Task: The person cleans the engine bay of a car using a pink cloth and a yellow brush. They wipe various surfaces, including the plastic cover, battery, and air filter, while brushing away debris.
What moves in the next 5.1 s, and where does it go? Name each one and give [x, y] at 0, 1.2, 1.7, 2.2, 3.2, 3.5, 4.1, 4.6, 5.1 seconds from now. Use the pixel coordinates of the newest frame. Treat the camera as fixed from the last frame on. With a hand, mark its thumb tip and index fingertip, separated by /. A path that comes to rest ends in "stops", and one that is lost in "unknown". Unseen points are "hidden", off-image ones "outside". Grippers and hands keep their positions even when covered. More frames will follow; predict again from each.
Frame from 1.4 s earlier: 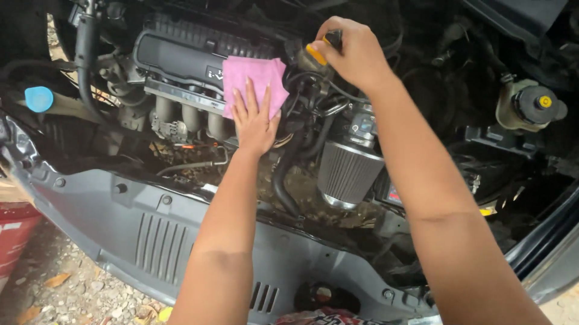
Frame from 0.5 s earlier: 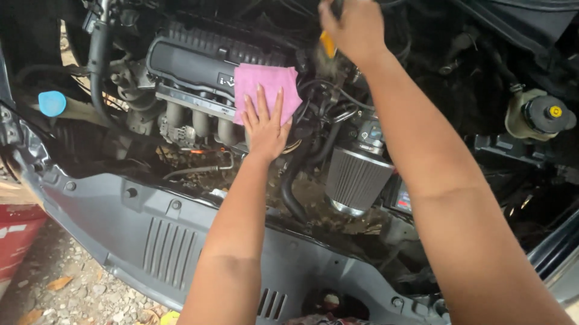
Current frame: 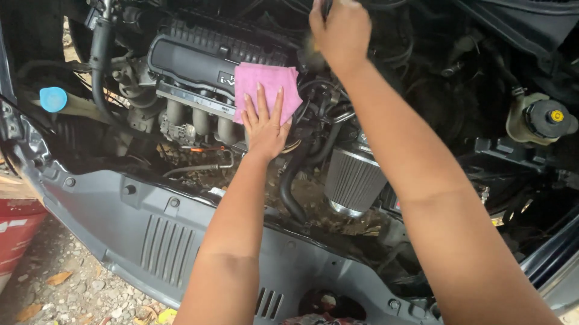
pink cloth: [266, 91] [267, 90] [264, 88] [272, 184] [233, 194] [248, 214] [202, 201] [200, 204] [198, 205]
yellow-handled brush: [318, 36] [330, 43] [313, 86] [345, 146] [304, 152] [283, 176] [295, 208] [288, 160] [299, 219]
left hand: [290, 117]/[281, 89] [291, 116]/[281, 89] [288, 116]/[280, 92] [283, 192]/[278, 185] [226, 207]/[233, 192] [264, 241]/[267, 219] [228, 219]/[218, 197] [223, 223]/[218, 199] [221, 218]/[219, 200]
right hand: [318, 0]/[334, 15] [342, 15]/[346, 33] [318, 81]/[321, 90] [348, 154]/[351, 150] [304, 164]/[306, 157] [291, 184]/[289, 178] [305, 216]/[302, 210] [287, 159]/[294, 158] [306, 220]/[304, 214]

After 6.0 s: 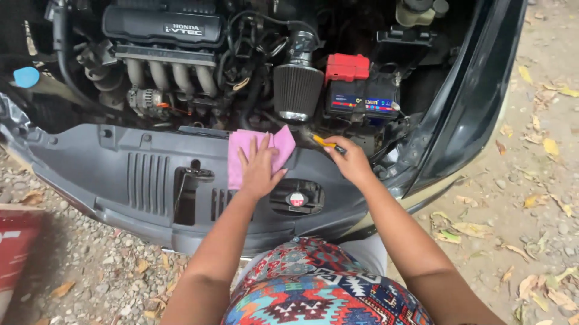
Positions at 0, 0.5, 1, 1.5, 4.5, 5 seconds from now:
pink cloth: [259, 155] [241, 155] [262, 180] [231, 146] [293, 70] [293, 68]
yellow-handled brush: [319, 141] [345, 152] [339, 156] [333, 139] hidden hidden
left hand: [284, 171]/[277, 153] [267, 159]/[261, 143] [284, 196]/[293, 180] [245, 141]/[238, 129] [304, 87]/[309, 65] [303, 88]/[309, 65]
right hand: [327, 148]/[325, 141] [356, 161]/[353, 152] [348, 164]/[346, 156] [339, 149]/[338, 140] unknown

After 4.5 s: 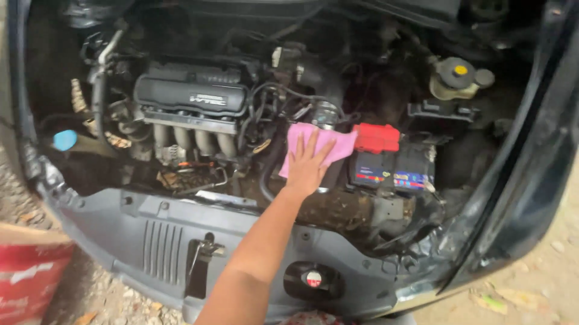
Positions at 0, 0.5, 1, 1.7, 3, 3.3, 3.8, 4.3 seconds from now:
pink cloth: [315, 147] [315, 146] [317, 151] [294, 163] [291, 177] [309, 173] [367, 147] [355, 161]
yellow-handled brush: hidden hidden [466, 136] [389, 135] [369, 117] [359, 151] [439, 181] [433, 159]
left hand: [327, 164]/[333, 142] [326, 166]/[333, 143] [327, 167]/[334, 142] [295, 179]/[296, 163] [294, 196]/[299, 177] [317, 188]/[320, 167] [386, 157]/[386, 134] [364, 179]/[373, 161]

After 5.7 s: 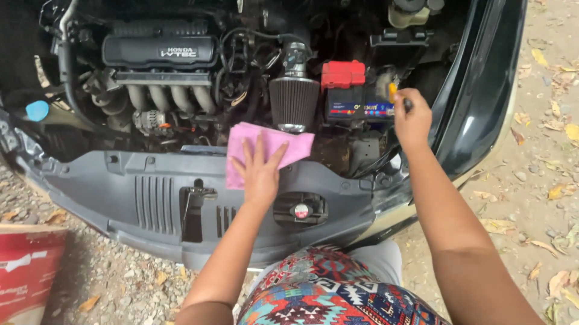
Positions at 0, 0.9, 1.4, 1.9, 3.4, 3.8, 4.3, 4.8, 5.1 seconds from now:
pink cloth: [262, 153] [253, 202] [233, 234] [236, 235] [231, 233] [229, 232] [231, 232] [225, 230] [222, 213]
yellow-handled brush: [393, 90] [350, 174] [273, 225] [301, 223] [286, 219] [299, 214] [303, 230] [308, 260] [397, 225]
left hand: [275, 167]/[285, 145] [269, 212]/[272, 190] [250, 243]/[251, 219] [250, 246]/[252, 222] [247, 247]/[244, 222] [249, 246]/[243, 222] [248, 246]/[243, 221] [245, 238]/[236, 216] [241, 221]/[228, 200]
right hand: [393, 97]/[393, 95] [363, 163]/[363, 165] [284, 219]/[284, 218] [301, 229]/[303, 227] [291, 221]/[292, 214] [308, 221]/[308, 215] [310, 238]/[310, 232] [321, 269]/[321, 262] [407, 230]/[407, 228]

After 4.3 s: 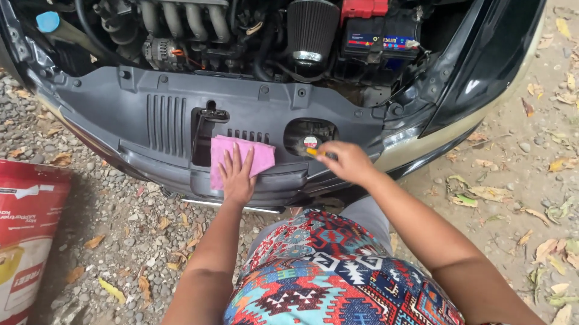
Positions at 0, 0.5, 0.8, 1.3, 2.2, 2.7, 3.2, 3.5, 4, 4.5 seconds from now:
pink cloth: [240, 158] [234, 155] [233, 134] [210, 148] [241, 152] [320, 113] [328, 92] [340, 96] [460, 58] [301, 139]
yellow-handled brush: [313, 152] [316, 180] [406, 150] [296, 184] [366, 150] [322, 153] [321, 135] [320, 139] [284, 123] [256, 111]
left hand: [256, 174]/[253, 148] [253, 166]/[246, 143] [251, 146]/[240, 122] [229, 161]/[215, 139] [246, 160]/[242, 140] [319, 136]/[321, 111] [325, 147]/[333, 97] [332, 134]/[339, 104] [290, 108]/[304, 98] [261, 100]/[262, 89]
right hand: [319, 159]/[319, 155] [328, 188]/[328, 182] [415, 155]/[415, 154] [297, 200]/[301, 200] [380, 153]/[379, 154] [323, 134]/[319, 134] [310, 136]/[303, 119] [313, 139]/[327, 100] [444, 95]/[456, 64] [294, 143]/[285, 135]

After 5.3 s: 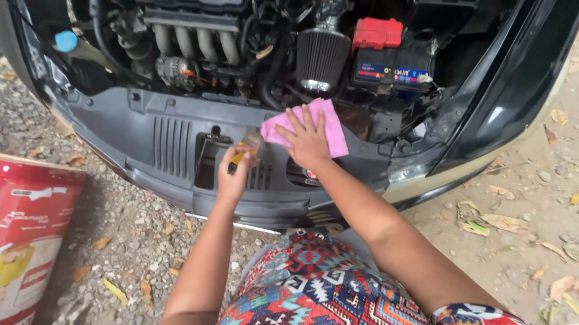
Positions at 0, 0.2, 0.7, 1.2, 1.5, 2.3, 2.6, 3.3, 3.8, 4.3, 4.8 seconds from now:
pink cloth: [308, 129] [341, 136] [378, 148] [422, 156] [416, 166] [513, 46] [511, 88] outside outside outside [525, 31]
yellow-handled brush: [244, 153] [245, 153] [254, 154] [256, 144] [312, 127] [331, 117] [326, 110] [318, 116] [322, 121] [345, 73] outside
left hand: [248, 153]/[250, 148] [247, 161]/[249, 148] [246, 173]/[258, 151] [255, 162]/[246, 149] [307, 139]/[304, 132] [329, 128]/[326, 120] [329, 122]/[323, 119] [324, 130]/[317, 123] [323, 121]/[315, 115] [349, 87]/[342, 78] outside
right hand: [286, 147]/[276, 126] [318, 146]/[309, 130] [360, 166]/[356, 148] [398, 163]/[406, 141] [398, 182]/[398, 161] [486, 65]/[485, 44] [477, 113]/[493, 83] outside outside outside [488, 46]/[505, 13]

